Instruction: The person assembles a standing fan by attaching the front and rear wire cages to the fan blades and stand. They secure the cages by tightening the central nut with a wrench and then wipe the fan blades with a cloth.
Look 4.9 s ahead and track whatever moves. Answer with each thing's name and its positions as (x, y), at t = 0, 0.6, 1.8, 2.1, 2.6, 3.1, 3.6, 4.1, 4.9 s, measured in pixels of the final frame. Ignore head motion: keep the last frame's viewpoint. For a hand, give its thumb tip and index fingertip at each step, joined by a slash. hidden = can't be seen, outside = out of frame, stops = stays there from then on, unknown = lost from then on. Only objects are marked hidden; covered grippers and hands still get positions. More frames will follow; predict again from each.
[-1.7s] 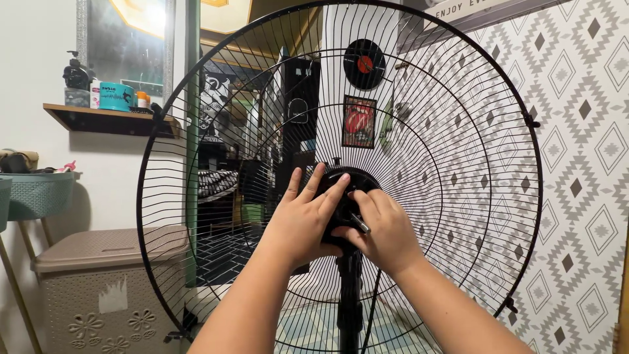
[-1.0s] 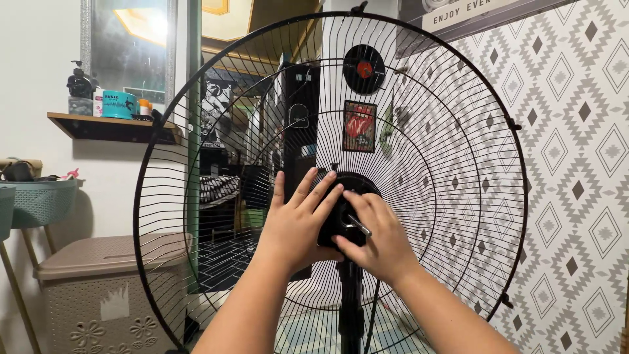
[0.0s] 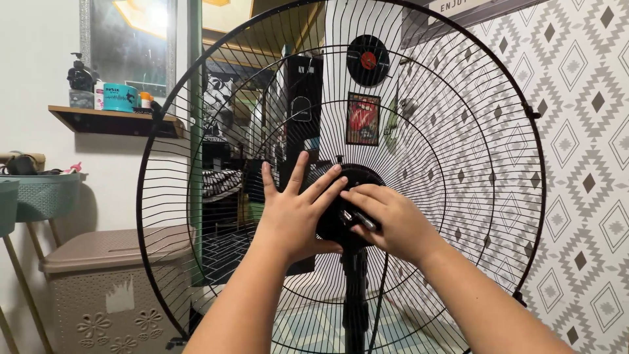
left hand: (337, 253)/(344, 176) (335, 253)/(336, 180) (336, 252)/(335, 180) (337, 252)/(335, 181) (334, 251)/(334, 178) (337, 248)/(332, 179) (335, 248)/(335, 178) (338, 251)/(337, 182) (328, 257)/(332, 184)
right hand: (353, 231)/(345, 193) (345, 221)/(346, 190) (349, 230)/(345, 191) (340, 222)/(349, 194) (348, 229)/(345, 191) (334, 226)/(349, 181) (339, 222)/(345, 192) (343, 216)/(343, 212) (355, 235)/(328, 216)

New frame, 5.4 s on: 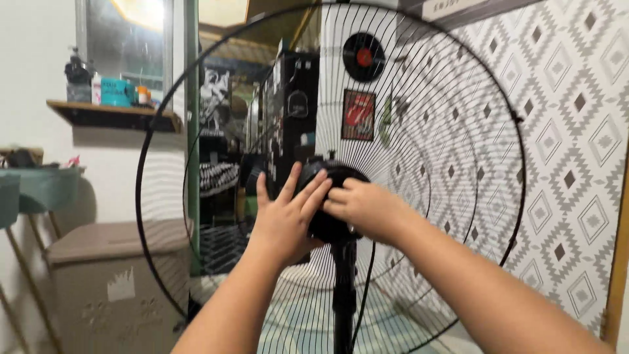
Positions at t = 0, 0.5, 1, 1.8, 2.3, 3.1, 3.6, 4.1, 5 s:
black rear wire fan cage: (333, 187) (335, 186) (330, 188) (331, 184) (327, 185) (321, 183) (322, 185) (320, 187) (329, 182)
left hand: (323, 246)/(328, 181) (321, 245)/(328, 182) (322, 244)/(328, 180) (331, 226)/(333, 187) (329, 222)/(333, 187) (329, 222)/(325, 169) (334, 235)/(325, 180) (327, 240)/(318, 186) (345, 217)/(336, 167)
right hand: (349, 219)/(324, 206) (333, 228)/(332, 192) (325, 218)/(348, 195) (342, 203)/(348, 200) (341, 202)/(340, 194) (328, 217)/(342, 188) (328, 226)/(339, 187) (334, 223)/(335, 205) (343, 212)/(346, 203)

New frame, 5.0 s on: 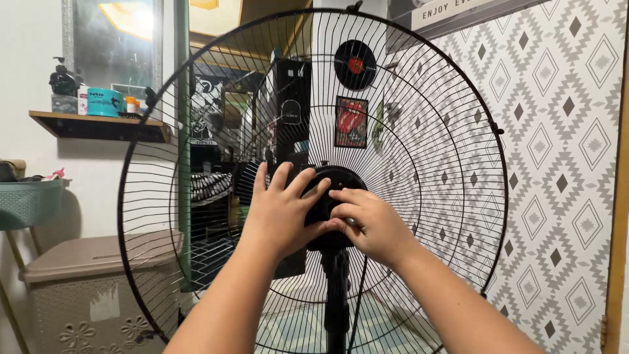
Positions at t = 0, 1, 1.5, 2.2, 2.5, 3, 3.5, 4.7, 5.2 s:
left hand: (335, 229)/(326, 177) (316, 246)/(331, 190) (303, 251)/(325, 185) (307, 251)/(326, 185) (306, 252)/(322, 186) (306, 249)/(323, 184) (308, 247)/(325, 182) (306, 244)/(321, 181) (323, 216)/(323, 193)
right hand: (334, 224)/(336, 215) (336, 247)/(335, 231) (337, 229)/(332, 196) (322, 224)/(348, 206) (323, 235)/(335, 192) (323, 228)/(331, 193) (318, 219)/(343, 193) (317, 228)/(324, 195) (327, 227)/(330, 214)

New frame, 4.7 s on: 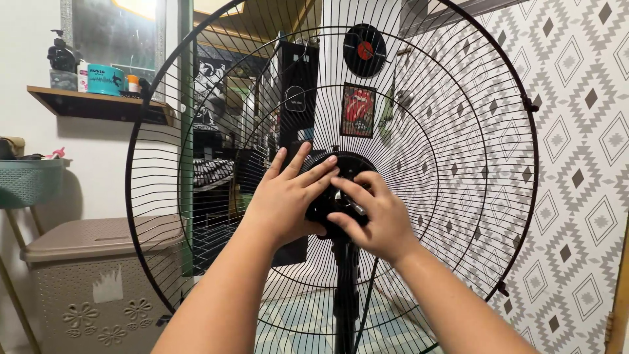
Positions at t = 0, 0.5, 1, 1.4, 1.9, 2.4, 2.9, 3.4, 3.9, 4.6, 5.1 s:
black rear wire fan cage: (335, 178) (342, 178) (337, 178) (329, 177) (329, 177) (332, 178) (329, 179) (329, 178) (333, 175) (335, 178) (282, 314)
left hand: (319, 233)/(337, 167) (339, 205)/(339, 181) (348, 220)/(352, 180) (345, 218)/(355, 186) (338, 219)/(366, 184) (329, 244)/(322, 157) (335, 242)/(323, 171) (335, 241)/(325, 177) (333, 240)/(323, 177) (321, 246)/(322, 186) (241, 340)/(246, 275)
right hand: (332, 217)/(340, 183) (344, 216)/(347, 202) (349, 225)/(347, 216) (351, 213)/(352, 215) (347, 219)/(347, 216) (352, 213)/(320, 194) (359, 207)/(332, 191) (357, 221)/(335, 188) (334, 221)/(343, 178) (327, 217)/(347, 180) (362, 311)/(369, 253)

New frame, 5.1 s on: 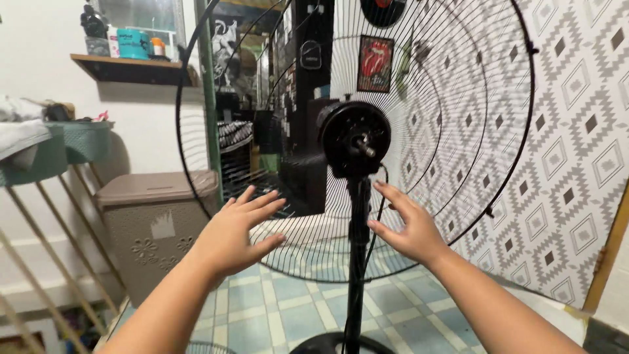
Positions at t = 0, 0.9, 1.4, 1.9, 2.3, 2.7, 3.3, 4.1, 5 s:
left hand: (281, 240)/(282, 198) outside outside outside outside outside outside outside outside
right hand: (371, 225)/(377, 183) outside/(267, 344) outside outside outside outside outside outside outside

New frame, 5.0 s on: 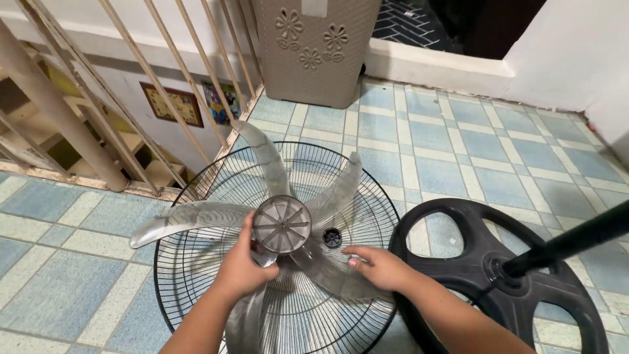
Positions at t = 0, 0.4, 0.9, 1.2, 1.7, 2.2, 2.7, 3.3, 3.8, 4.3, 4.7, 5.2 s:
translucent grey fan blade: (282, 224) (271, 224) (264, 227) (257, 229) (260, 207) (300, 175) hidden (249, 191) (307, 232) (290, 241) (297, 247) (290, 258)
small black blade cap: (332, 238) (332, 236) (337, 243) (355, 237) (400, 210) (550, 174) outside outside (513, 236) (441, 286) (430, 303) (387, 279)
left hand: (276, 270)/(251, 210) (262, 267)/(244, 210) (257, 267)/(238, 213) (249, 271)/(231, 212) (253, 258)/(223, 181) (270, 284)/(211, 99) unknown
right hand: (349, 265)/(344, 251) (341, 260)/(330, 234) (352, 259)/(330, 239) (354, 249)/(344, 234) (397, 226)/(384, 200) (543, 237)/(551, 167) unknown

